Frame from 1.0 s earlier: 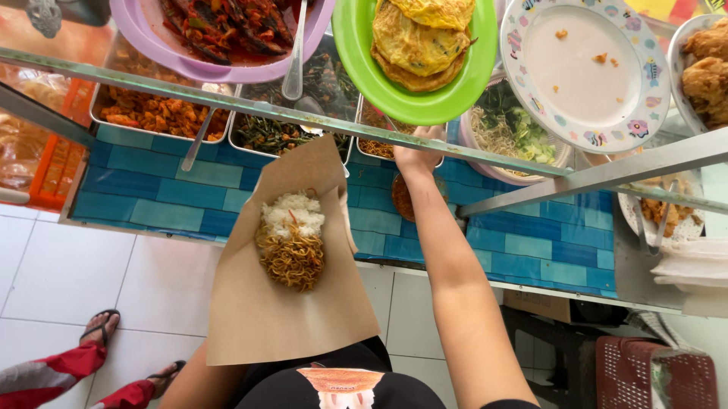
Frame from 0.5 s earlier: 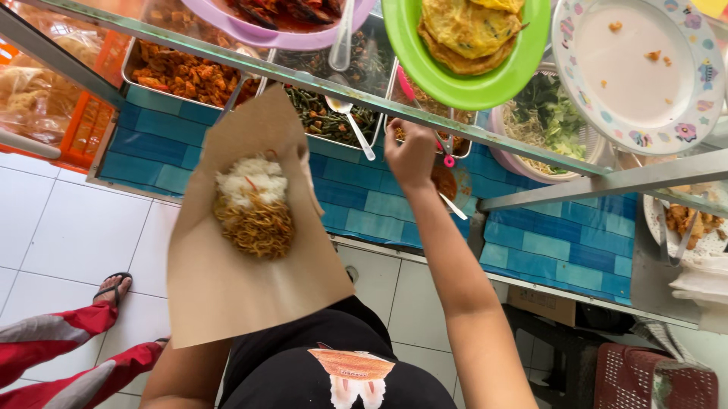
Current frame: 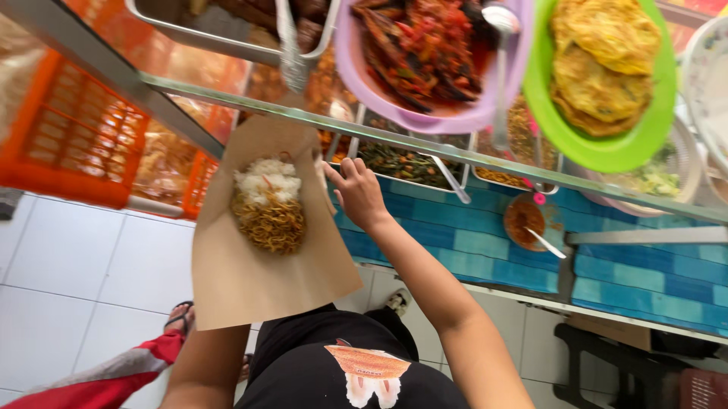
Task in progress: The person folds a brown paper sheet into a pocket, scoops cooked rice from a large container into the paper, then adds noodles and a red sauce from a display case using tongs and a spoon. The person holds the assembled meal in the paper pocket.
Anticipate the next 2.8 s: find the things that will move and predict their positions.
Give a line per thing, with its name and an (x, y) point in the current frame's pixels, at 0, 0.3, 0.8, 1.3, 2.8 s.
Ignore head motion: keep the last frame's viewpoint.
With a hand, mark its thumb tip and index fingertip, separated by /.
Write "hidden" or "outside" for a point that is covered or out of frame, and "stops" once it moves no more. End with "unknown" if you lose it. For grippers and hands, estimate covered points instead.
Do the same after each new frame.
brown paper sheet with rice and noodles: (271, 225) (246, 204) (237, 202) (227, 199) (247, 203)
metal serving spoon: (334, 142) (330, 145) (336, 139) (333, 138) (359, 153)
left hand: (237, 178)/(268, 162) (208, 176)/(237, 164) (207, 175)/(233, 166) (196, 171)/(226, 162) (217, 178)/(249, 169)
right hand: (340, 193)/(329, 169) (325, 174)/(323, 161) (342, 165)/(343, 154) (336, 152)/(339, 154) (384, 163)/(376, 159)

